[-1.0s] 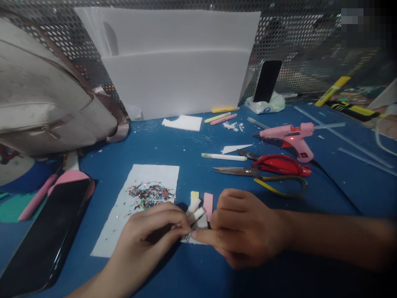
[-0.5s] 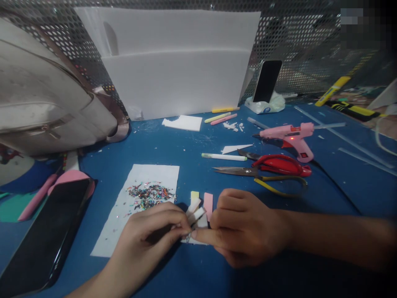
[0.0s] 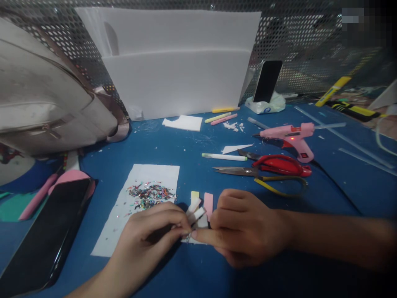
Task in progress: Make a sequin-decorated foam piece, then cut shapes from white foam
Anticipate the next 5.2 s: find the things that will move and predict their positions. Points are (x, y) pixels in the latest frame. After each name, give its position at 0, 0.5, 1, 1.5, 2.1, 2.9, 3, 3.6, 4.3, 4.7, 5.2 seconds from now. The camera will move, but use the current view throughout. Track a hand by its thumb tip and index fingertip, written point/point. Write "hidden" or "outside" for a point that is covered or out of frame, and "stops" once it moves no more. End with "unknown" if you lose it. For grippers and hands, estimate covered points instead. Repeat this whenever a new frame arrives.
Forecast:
right hand: (215, 247)/(195, 236) (215, 249)/(196, 236) (215, 249)/(196, 237) (214, 248)/(196, 237) (216, 247)/(195, 235) (206, 241)/(198, 227) (197, 244)/(195, 227) (194, 235)/(197, 233) (195, 234)/(197, 233) (194, 240)/(195, 234) (196, 233)/(197, 232)

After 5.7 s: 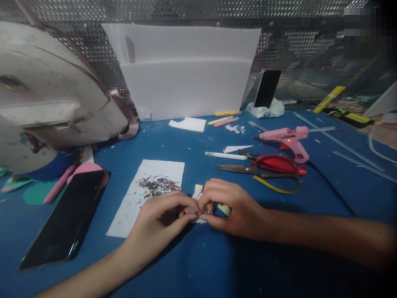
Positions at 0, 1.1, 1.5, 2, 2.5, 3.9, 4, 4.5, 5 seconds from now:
right hand: (202, 217)/(202, 215) (204, 215)/(203, 214) (204, 219)/(202, 216) (205, 216)/(206, 216) (205, 218)/(204, 218) (202, 219)/(202, 216) (202, 221)/(201, 216) (204, 215)/(204, 215) (202, 215)/(198, 205)

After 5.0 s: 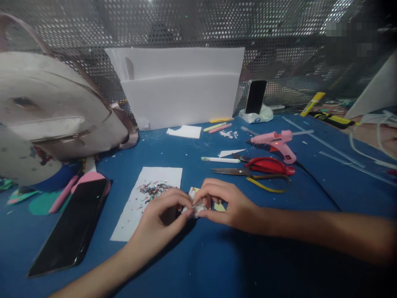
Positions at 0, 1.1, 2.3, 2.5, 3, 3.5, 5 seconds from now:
scissors with red and yellow handles: (252, 174) (254, 175) (224, 200) (223, 202) (225, 202) (242, 250) (227, 240)
left hand: (192, 209)/(196, 215) (182, 204)/(187, 207) (180, 204)/(186, 206) (180, 204)/(186, 207) (182, 203)/(187, 204) (182, 202)/(186, 203) (184, 212)/(186, 212)
right hand: (199, 215)/(196, 206) (276, 177)/(268, 171) (224, 221)/(236, 194) (221, 225)/(235, 196) (222, 223)/(239, 200) (255, 250)/(278, 290) (233, 224)/(260, 276)

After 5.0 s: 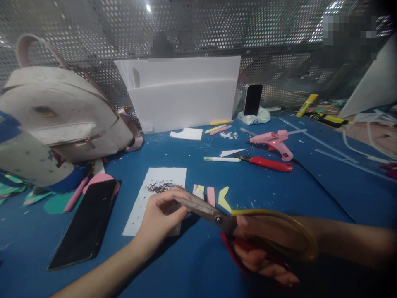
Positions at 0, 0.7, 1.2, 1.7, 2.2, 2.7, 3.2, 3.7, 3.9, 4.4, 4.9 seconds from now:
pink and yellow segmented foam fish: (203, 195) (204, 197) (203, 198) (203, 197) (193, 193) (186, 202) (186, 180) (194, 181) (199, 176) (210, 195) (211, 197)
scissors with red and yellow handles: (231, 225) (254, 187) (253, 185) (249, 184) (253, 188) stops
left hand: (190, 206)/(193, 205) (192, 202)/(193, 204) (192, 200)/(194, 203) (192, 199)/(193, 203) (173, 174)/(178, 178) (136, 147)/(158, 151) (128, 143)/(163, 140) (141, 151)/(169, 163) (158, 159)/(163, 173) (181, 179)/(197, 182) (194, 209)/(193, 203)
right hand: (236, 213)/(261, 259) (249, 202)/(268, 210) (255, 193)/(265, 193) (256, 189)/(258, 183) (191, 210)/(183, 191) (184, 207)/(171, 193) (185, 199)/(169, 179) (186, 179)/(191, 186) (190, 179)/(196, 181) (199, 200)/(204, 202) (202, 201)/(206, 201)

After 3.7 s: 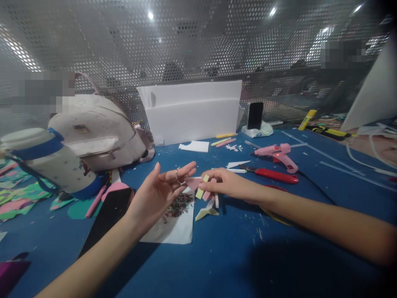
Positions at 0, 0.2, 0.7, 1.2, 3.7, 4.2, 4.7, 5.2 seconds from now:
pink and yellow segmented foam fish: (204, 190) (209, 186) (219, 204) (221, 207) (275, 124) (282, 139) stops
left hand: (162, 162)/(186, 172) (174, 168)/(179, 181) (194, 187)/(208, 191) (206, 215)/(204, 210) (211, 242)/(227, 244) (211, 234)/(223, 236) stops
right hand: (199, 187)/(202, 194) (203, 187)/(207, 190) (212, 205)/(216, 208) (214, 207)/(217, 209) (288, 109)/(284, 111) (295, 130)/(292, 133) (297, 113)/(297, 113) (241, 106)/(242, 105)

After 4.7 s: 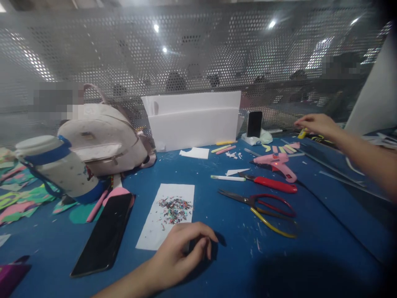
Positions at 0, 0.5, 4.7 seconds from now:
left hand: (207, 242)/(219, 245) (207, 241)/(220, 246) (168, 235)/(180, 222)
right hand: (296, 122)/(296, 123) (241, 115)/(242, 114) (288, 242)/(271, 226)

